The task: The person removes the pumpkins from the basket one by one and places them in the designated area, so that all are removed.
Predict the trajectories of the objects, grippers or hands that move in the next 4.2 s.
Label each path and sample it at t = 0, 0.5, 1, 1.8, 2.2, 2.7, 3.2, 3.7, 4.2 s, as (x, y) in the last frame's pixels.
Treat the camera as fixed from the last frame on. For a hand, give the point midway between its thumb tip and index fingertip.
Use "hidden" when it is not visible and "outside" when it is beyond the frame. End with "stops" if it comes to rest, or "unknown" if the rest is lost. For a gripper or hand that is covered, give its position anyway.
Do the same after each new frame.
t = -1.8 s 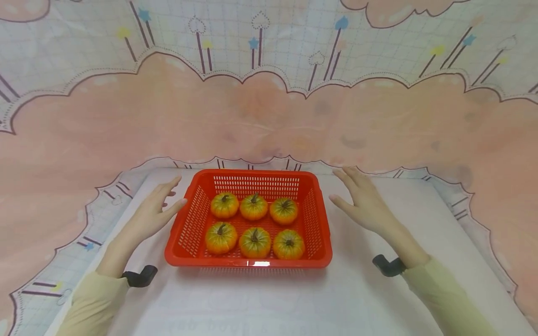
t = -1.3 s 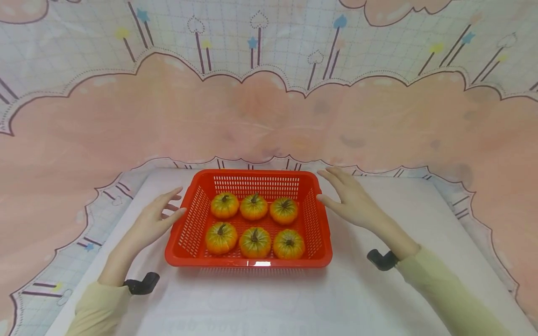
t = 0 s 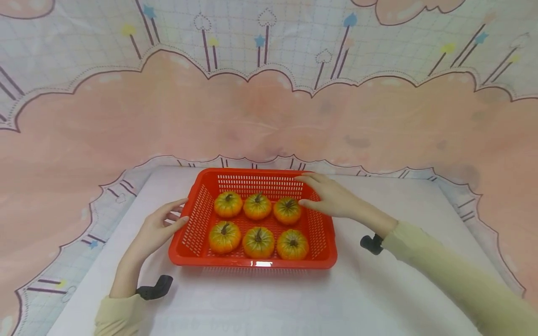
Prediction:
small orange pumpkin: (288, 211) (288, 211) (288, 211) (286, 211) (286, 211) (286, 210) (285, 205) (289, 201) (302, 196)
right hand: (291, 191) (282, 197) (277, 205) (275, 211) (275, 212) (276, 211) (275, 206) (278, 202) (292, 197)

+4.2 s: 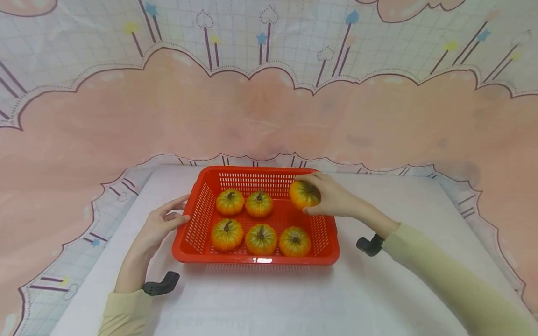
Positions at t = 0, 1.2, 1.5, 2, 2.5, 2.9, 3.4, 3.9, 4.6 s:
small orange pumpkin: (304, 194) (346, 194) (350, 194) (349, 197) (347, 198) (345, 199) stops
right hand: (293, 195) (335, 193) (339, 193) (339, 195) (339, 196) (338, 197) (336, 197) (337, 197) (339, 193)

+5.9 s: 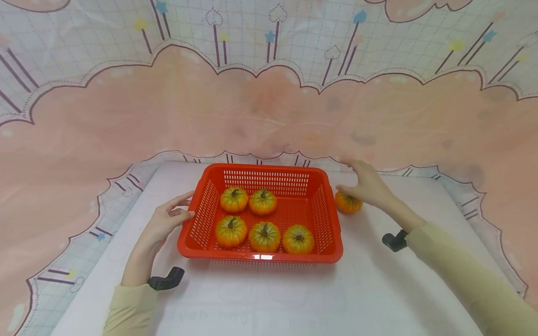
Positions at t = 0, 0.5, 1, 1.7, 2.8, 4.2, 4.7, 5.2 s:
right hand: (333, 173) (316, 166) (294, 163) (266, 171) (248, 186) (246, 203) stops

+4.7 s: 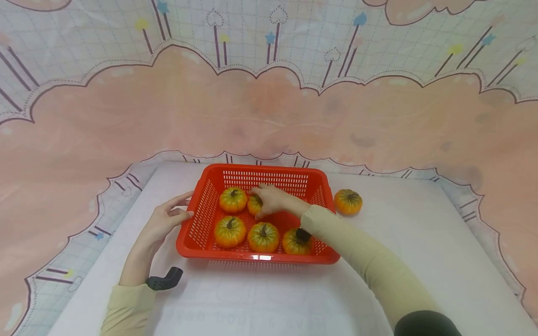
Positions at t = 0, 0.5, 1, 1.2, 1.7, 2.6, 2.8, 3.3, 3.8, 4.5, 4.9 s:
small orange pumpkin: (258, 204) (257, 203) (259, 198) (261, 196) (268, 193) (293, 186) (298, 186) (313, 186) (328, 188) (348, 192) (357, 195)
right hand: (246, 206) (245, 205) (248, 202) (250, 198) (256, 195) (281, 187) (285, 187) (301, 188) (315, 188) (336, 191) (346, 194)

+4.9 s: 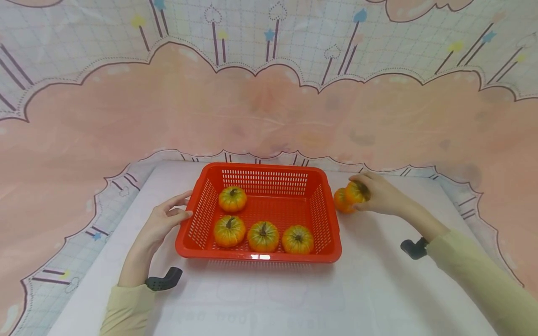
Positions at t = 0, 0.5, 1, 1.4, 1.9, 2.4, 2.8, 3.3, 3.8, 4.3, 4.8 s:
small orange pumpkin: (357, 193) (366, 195) (375, 197) (375, 199) (371, 201) (369, 201) (370, 201) (371, 202) stops
right hand: (346, 193) (354, 196) (363, 196) (365, 198) (361, 200) (360, 202) (360, 201) (362, 200) (365, 196) (361, 184) (353, 173)

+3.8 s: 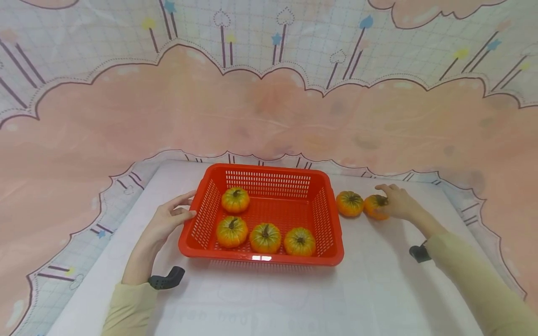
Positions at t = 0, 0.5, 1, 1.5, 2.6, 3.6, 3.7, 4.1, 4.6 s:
right hand: (368, 199) (364, 187) (356, 176) (342, 169) (301, 161) (265, 169) (262, 170) (250, 174) (240, 182)

